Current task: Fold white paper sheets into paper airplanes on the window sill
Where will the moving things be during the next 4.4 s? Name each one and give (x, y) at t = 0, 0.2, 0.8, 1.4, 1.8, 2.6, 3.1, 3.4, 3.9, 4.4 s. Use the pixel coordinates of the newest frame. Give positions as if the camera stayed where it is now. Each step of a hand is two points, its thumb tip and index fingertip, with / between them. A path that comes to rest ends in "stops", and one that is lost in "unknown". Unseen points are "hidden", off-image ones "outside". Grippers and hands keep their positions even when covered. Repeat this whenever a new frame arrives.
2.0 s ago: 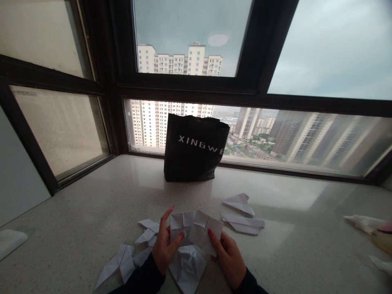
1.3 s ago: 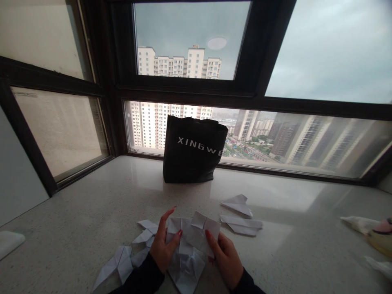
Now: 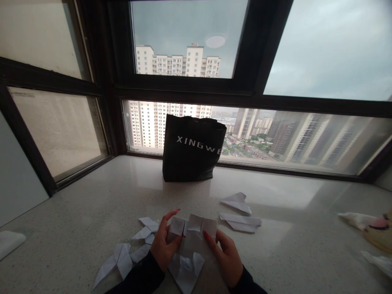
square folded white paper: (200, 233) (198, 236) (193, 235) (190, 237) (190, 237) (203, 226) (203, 227) (193, 246) (192, 243) (192, 242)
square folded white paper: (186, 270) (186, 270) (186, 270) (186, 270) (186, 270) (186, 270) (192, 283) (187, 227) hidden hidden
left hand: (186, 236)/(177, 213) (189, 239)/(179, 214) (188, 240)/(187, 218) (187, 236)/(181, 215) (188, 237)/(183, 215) (187, 245)/(183, 234) (192, 259)/(185, 255) (184, 229)/(175, 227) (182, 228)/(183, 223) (192, 241)/(183, 222)
right hand: (206, 234)/(202, 242) (203, 239)/(197, 241) (196, 241)/(197, 248) (199, 239)/(203, 234) (197, 241)/(200, 247) (211, 226)/(212, 234) (212, 227)/(211, 234) (203, 241)/(206, 250) (199, 238)/(205, 250) (199, 238)/(202, 240)

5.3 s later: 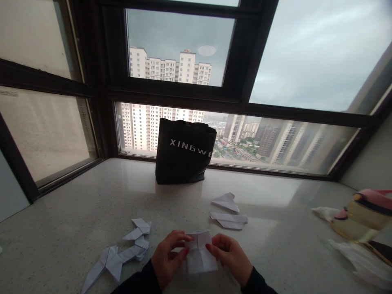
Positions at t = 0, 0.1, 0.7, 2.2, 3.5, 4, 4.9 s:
square folded white paper: (201, 252) (220, 252) (238, 246) stops
winged white origami piece: (138, 229) (138, 229) (138, 229) (188, 241) (196, 244) (195, 244) (197, 240)
winged white origami piece: (135, 250) (135, 250) (135, 250) (173, 257) (176, 269) (174, 267) (173, 252)
left hand: (188, 249)/(192, 243) (186, 247)/(192, 246) (181, 253)/(193, 251) (179, 236)/(184, 237) (177, 261)/(179, 233) (169, 263)/(178, 233) (163, 257)/(175, 228)
right hand: (207, 245)/(211, 250) (227, 248)/(230, 252) (245, 243)/(248, 246) (195, 253)/(196, 233) (203, 242)/(200, 245) (203, 243)/(200, 244) (206, 240)/(203, 239)

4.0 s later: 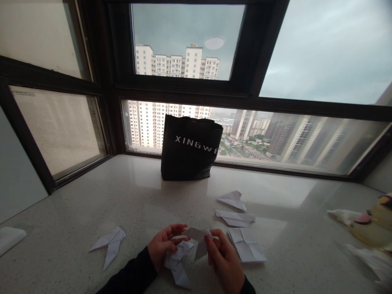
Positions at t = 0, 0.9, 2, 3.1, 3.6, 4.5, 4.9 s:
winged white origami piece: (199, 240) (201, 236) (199, 239) (200, 237) (200, 235) (198, 236) (189, 245)
winged white origami piece: (178, 261) (177, 246) (174, 226) (174, 226) (175, 229) (177, 236) (180, 236)
left hand: (173, 256)/(183, 228) (167, 250)/(179, 223) (174, 227)/(167, 222) (175, 232)/(171, 222) (179, 237)/(176, 220) (184, 253)/(183, 225) (189, 266)/(190, 232)
right hand: (207, 239)/(204, 240) (210, 236)/(207, 236) (210, 243)/(209, 242) (206, 244)/(207, 245) (206, 245)/(205, 241) (204, 246)/(202, 247) (196, 252)/(197, 244)

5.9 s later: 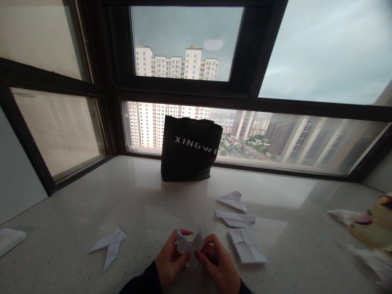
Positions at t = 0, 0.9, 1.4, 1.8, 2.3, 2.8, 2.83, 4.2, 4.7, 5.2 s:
winged white origami piece: (190, 244) (192, 252) (192, 251) (208, 234) (204, 238) stops
winged white origami piece: (111, 244) (111, 244) (129, 240) (181, 221) (186, 228) (192, 235) (192, 235) (192, 240) (191, 241) hidden
left hand: (192, 255)/(190, 236) (128, 226)/(125, 217) (135, 227)/(129, 227) (176, 210)/(173, 215) (187, 231)/(183, 232) (194, 249)/(197, 235) (194, 249)/(197, 235) (194, 253)/(198, 240) (195, 251)/(197, 237) (197, 258)/(199, 238)
right hand: (197, 252)/(202, 250) (196, 253)/(194, 257) (194, 253)/(195, 258) (208, 238)/(205, 240) (205, 242)/(201, 243) (205, 241)/(202, 243) (205, 241)/(203, 243) (203, 242)/(202, 243) stops

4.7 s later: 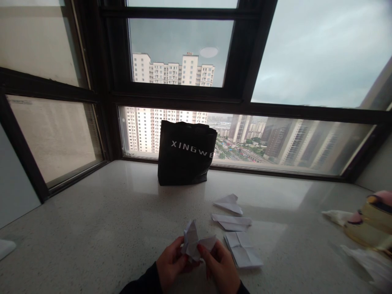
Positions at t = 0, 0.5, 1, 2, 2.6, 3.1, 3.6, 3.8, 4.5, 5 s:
winged white origami piece: (198, 243) (197, 243) (197, 242) (196, 243) (194, 242) (196, 245) (251, 293) (252, 289) (253, 280) (253, 280)
left hand: (191, 257)/(194, 242) (192, 263)/(195, 243) (194, 258)/(196, 242) (194, 257)/(194, 241) (191, 253)/(191, 238) (181, 242)/(188, 232) (179, 228)/(192, 241) (181, 234)/(192, 242) (183, 235)/(192, 244) (185, 252)/(192, 245)
right hand: (199, 248)/(198, 248) (199, 248)/(197, 248) (197, 250)/(195, 248) (198, 251)/(196, 250) (201, 245)/(207, 228) (199, 249)/(199, 251) outside (265, 291)/(270, 293) (271, 277)/(272, 266) (181, 274)/(179, 247)

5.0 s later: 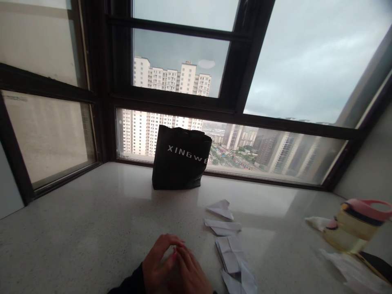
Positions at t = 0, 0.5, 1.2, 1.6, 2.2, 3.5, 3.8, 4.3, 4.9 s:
left hand: (178, 256)/(184, 250) (183, 264)/(191, 254) (181, 269)/(189, 257) (184, 271)/(189, 258) (181, 265)/(188, 253) (179, 264)/(186, 254) (179, 263)/(186, 254) (179, 263)/(187, 252) (179, 263)/(188, 251)
right hand: (171, 281)/(171, 253) (173, 267)/(168, 250) unknown

